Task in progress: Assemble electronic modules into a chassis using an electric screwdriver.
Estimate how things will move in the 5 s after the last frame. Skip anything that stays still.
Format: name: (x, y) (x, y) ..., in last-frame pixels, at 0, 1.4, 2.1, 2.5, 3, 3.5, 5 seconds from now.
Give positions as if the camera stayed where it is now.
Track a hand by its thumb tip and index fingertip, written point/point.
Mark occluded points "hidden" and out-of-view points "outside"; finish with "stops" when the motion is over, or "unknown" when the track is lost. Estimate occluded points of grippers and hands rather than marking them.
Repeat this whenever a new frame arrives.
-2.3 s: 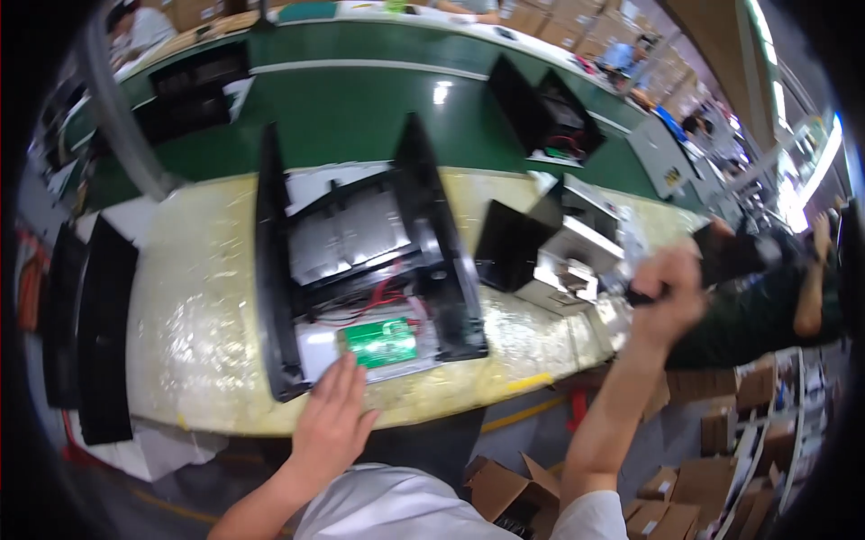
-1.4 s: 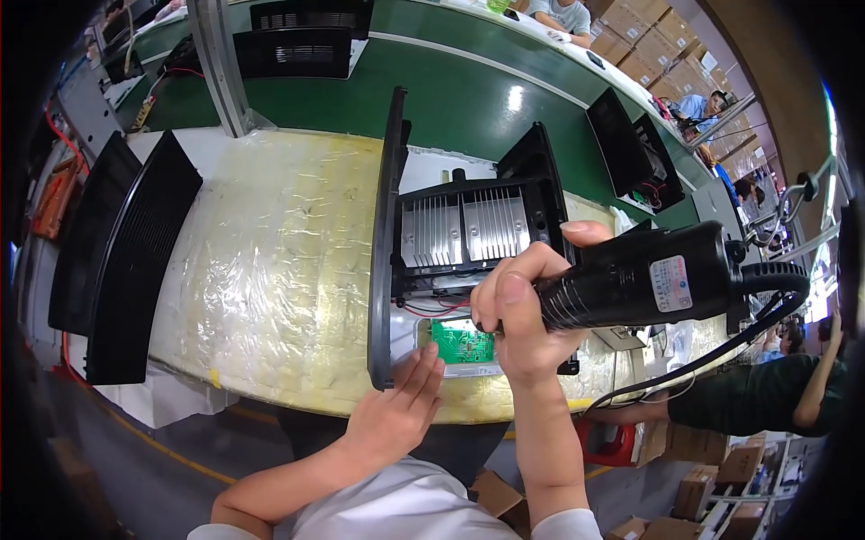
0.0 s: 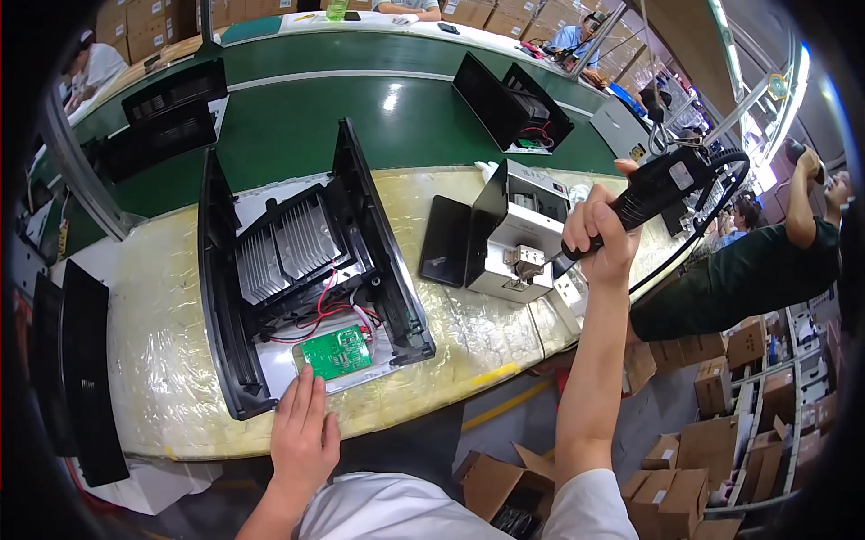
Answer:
black electric screwdriver: (642, 198) (259, 369) (243, 355) (627, 244) (544, 252) (560, 305) (560, 305)
black and white chassis: (311, 277) (311, 277) (311, 277) (311, 277) (311, 277) (312, 267) (329, 259)
black heatsink module: (293, 250) (293, 250) (293, 250) (293, 250) (301, 244) (310, 237) (330, 280)
left hand: (327, 420)/(317, 382) (363, 414)/(364, 370) (356, 416)/(357, 374) (343, 437)/(349, 399) (309, 300)/(311, 192) (335, 287)/(333, 168) (349, 316)/(363, 218)
right hand: (600, 204)/(616, 153) (376, 355)/(424, 275) (356, 349)/(370, 284) (591, 248)/(602, 219) (532, 269)/(561, 244) (419, 287)/(417, 230) (372, 369)/(356, 344)

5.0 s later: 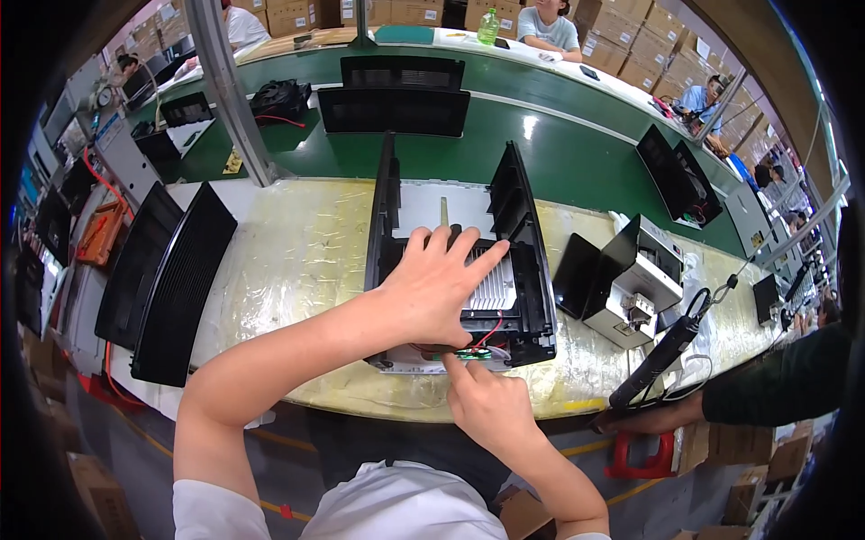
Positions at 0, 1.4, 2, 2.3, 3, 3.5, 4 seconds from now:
black and white chassis: (457, 270) (533, 173) (594, 139) stops
black heatsink module: (462, 281) (545, 160) (597, 135) stops
green circuit board: (473, 354) (525, 210) (595, 172) stops
black and white chassis: (396, 97) (396, 97) (381, 113) (401, 160) (421, 296) stops
left hand: (456, 328)/(498, 242) (468, 154)/(456, 143) (426, 122)/(421, 104) (367, 183)/(366, 171) (351, 216)/(368, 211) (355, 225)/(371, 214) (352, 234)/(366, 221)
right hand: (458, 383)/(453, 355) (494, 287)/(536, 251) (404, 337)/(400, 309) (465, 311)/(468, 296) (499, 275)/(500, 263) (509, 286)/(510, 271) (507, 282)/(505, 267)

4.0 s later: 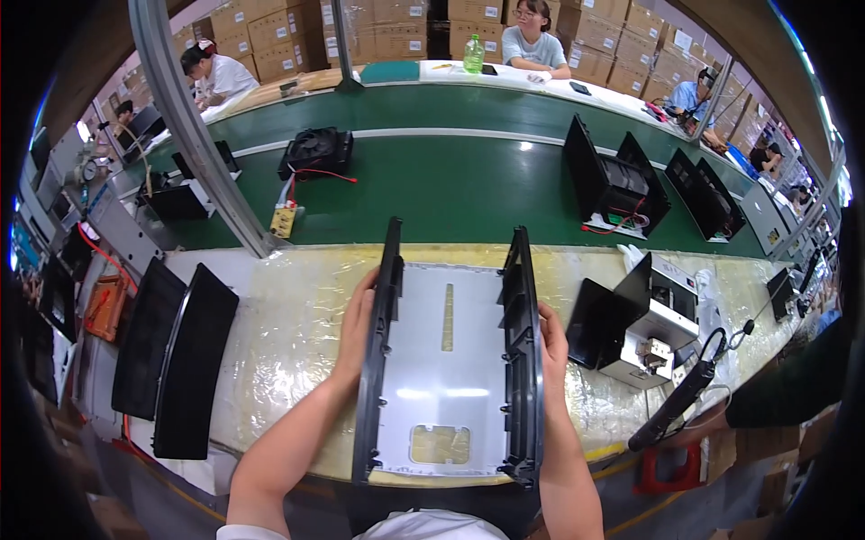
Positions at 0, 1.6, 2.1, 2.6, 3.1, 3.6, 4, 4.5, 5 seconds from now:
black electric screwdriver: (676, 404) (676, 404) (676, 404) (676, 404) (676, 404) (676, 404) (676, 404) (676, 404) (708, 349)
black and white chassis: (449, 358) (464, 312) stops
black heatsink module: (318, 153) (293, 65) (358, 189) (351, 205) (364, 161) (391, 285) (459, 301) (457, 288) (457, 288)
green circuit board: (283, 220) (385, 184) (406, 349) (348, 380) (381, 353) (397, 385) (448, 388) (478, 393) (491, 396)
left hand: (368, 289)/(380, 272) (235, 92)/(280, 80) unknown
right hand: (530, 321)/(526, 305) (570, 323)/(574, 307) unknown

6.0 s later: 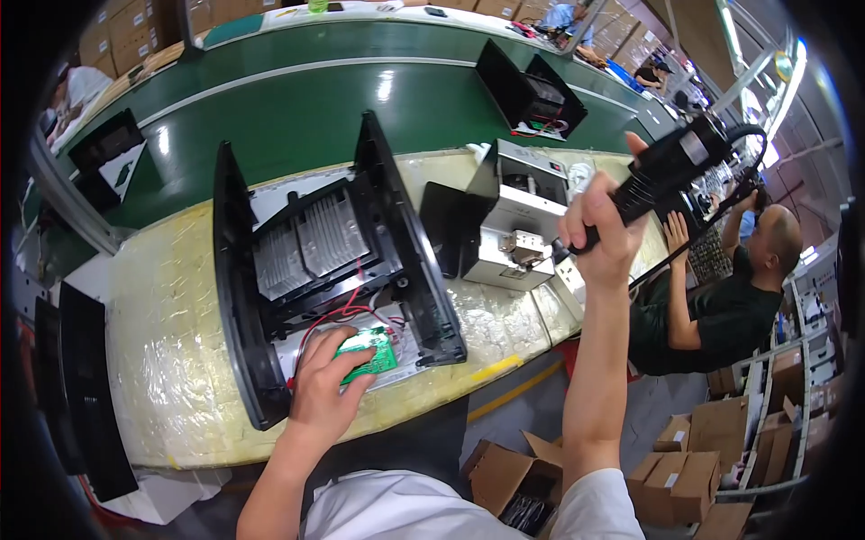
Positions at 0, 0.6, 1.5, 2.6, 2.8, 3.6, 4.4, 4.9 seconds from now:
black electric screwdriver: (649, 182) (172, 429) (466, 263) (649, 176) (653, 212) (659, 190) (651, 190) (417, 327)
left hand: (372, 380)/(369, 355) (403, 373)/(403, 349) (402, 378)/(401, 353) (367, 411)/(349, 373) (387, 408)/(369, 371) (361, 413)/(345, 375) (371, 403)/(353, 369) (405, 385)/(389, 354)
right hand: (598, 190)/(627, 138) (484, 308)/(618, 197) (386, 277)/(438, 210) (587, 181)/(616, 129) (615, 204)/(649, 161) (620, 179)/(651, 128) (630, 189)/(625, 195) (446, 273)/(468, 201)

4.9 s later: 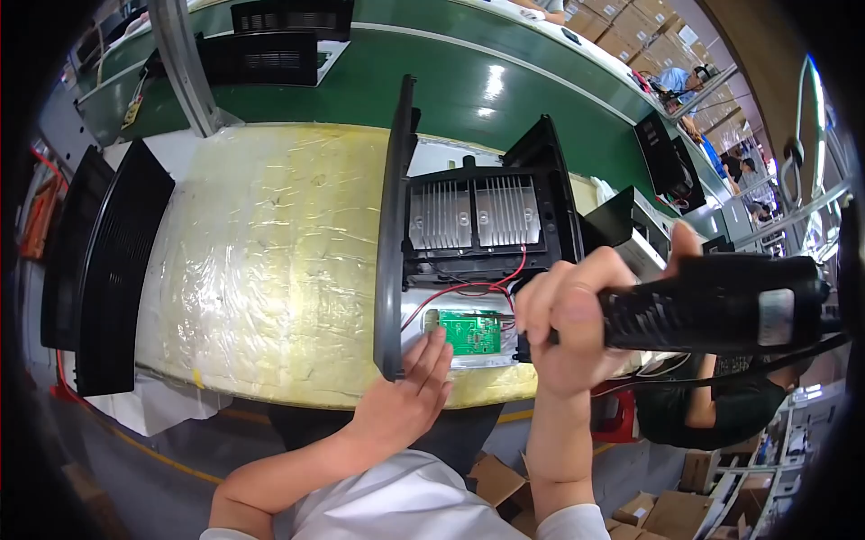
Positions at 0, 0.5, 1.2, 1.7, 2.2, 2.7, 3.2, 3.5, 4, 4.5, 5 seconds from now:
black electric screwdriver: (689, 308) (645, 266) (788, 339) (736, 250) (789, 436) (684, 397) (692, 344) (770, 384) (680, 300) (695, 294) (695, 294)
black and white chassis: (473, 243) (473, 243) (473, 243) (473, 243) (473, 243) (473, 243) (473, 243) (473, 243) (473, 243) (491, 258) (486, 254)
black heatsink module: (476, 219) (476, 219) (476, 219) (476, 219) (476, 219) (476, 219) (476, 219) (476, 219) (456, 208) (467, 224) (451, 258)
left hand: (442, 387)/(444, 351) (447, 392)/(449, 357) (404, 403)/(412, 364) (396, 399)/(409, 359) (437, 395)/(444, 360) (446, 398)/(458, 364) (438, 394)/(450, 363) (414, 409)/(437, 374) (436, 266)/(475, 155) (443, 285)/(492, 156) (431, 311)/(496, 215)
right hand: (594, 290)/(626, 233) (495, 266)/(582, 198) (756, 295)/(772, 280) (692, 241)/(722, 203) (774, 435)/(787, 398) (532, 375)/(655, 306) (492, 341)/(575, 279) (699, 374)/(681, 372) (653, 294)/(674, 290) (548, 312)/(560, 248) (547, 307)/(554, 250)

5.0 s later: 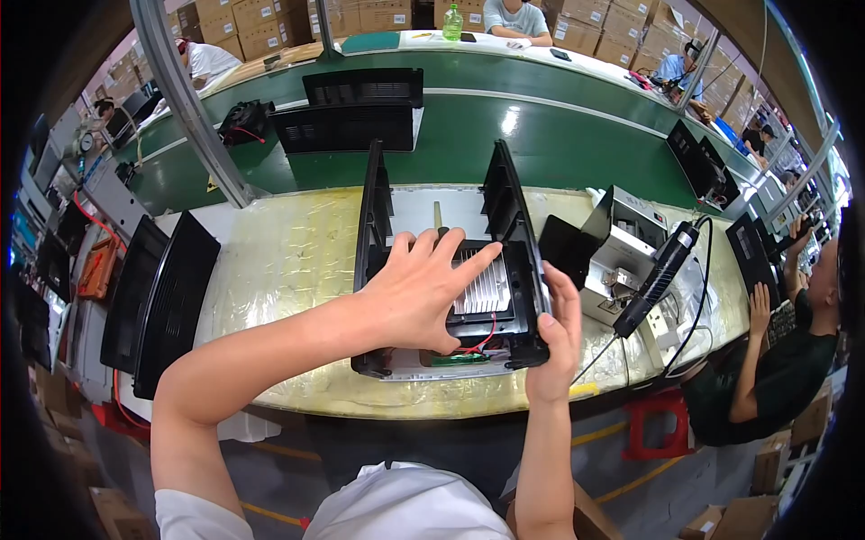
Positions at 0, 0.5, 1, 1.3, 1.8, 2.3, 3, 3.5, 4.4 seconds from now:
black and white chassis: (449, 270) (451, 268) (488, 223) (500, 142) (536, 108) stops
black heatsink module: (453, 286) (465, 290) (477, 234) (499, 136) (540, 98) stops
green circuit board: (459, 358) (459, 358) (465, 294) (493, 182) (544, 138) (544, 138) (544, 138) (544, 138) hidden
black and white chassis: (351, 112) (351, 112) (351, 112) (351, 112) (376, 123) (376, 238) (423, 268) (414, 295) (402, 238)
black heatsink module: (246, 121) (246, 121) (246, 121) (246, 121) (246, 121) (246, 121) (277, 124) (282, 124) outside
green circuit board: (209, 175) (209, 175) (209, 175) (209, 175) (209, 175) (209, 175) (209, 175) (252, 195) (370, 246)
left hand: (444, 338)/(491, 243) (423, 333)/(453, 239) (406, 228)/(405, 192) (455, 131)/(445, 121) (370, 128)/(367, 147) (292, 242)/(306, 222) (299, 152)/(280, 130) (289, 139)/(271, 135) (246, 6)/(283, 8)
right hand: (546, 320)/(551, 268) (536, 345)/(540, 292) (488, 311)/(543, 274) (508, 204)/(559, 181) (474, 242)/(480, 213) (472, 228)/(469, 200) (504, 309)/(513, 257) (494, 341)/(508, 280) (402, 81)/outside

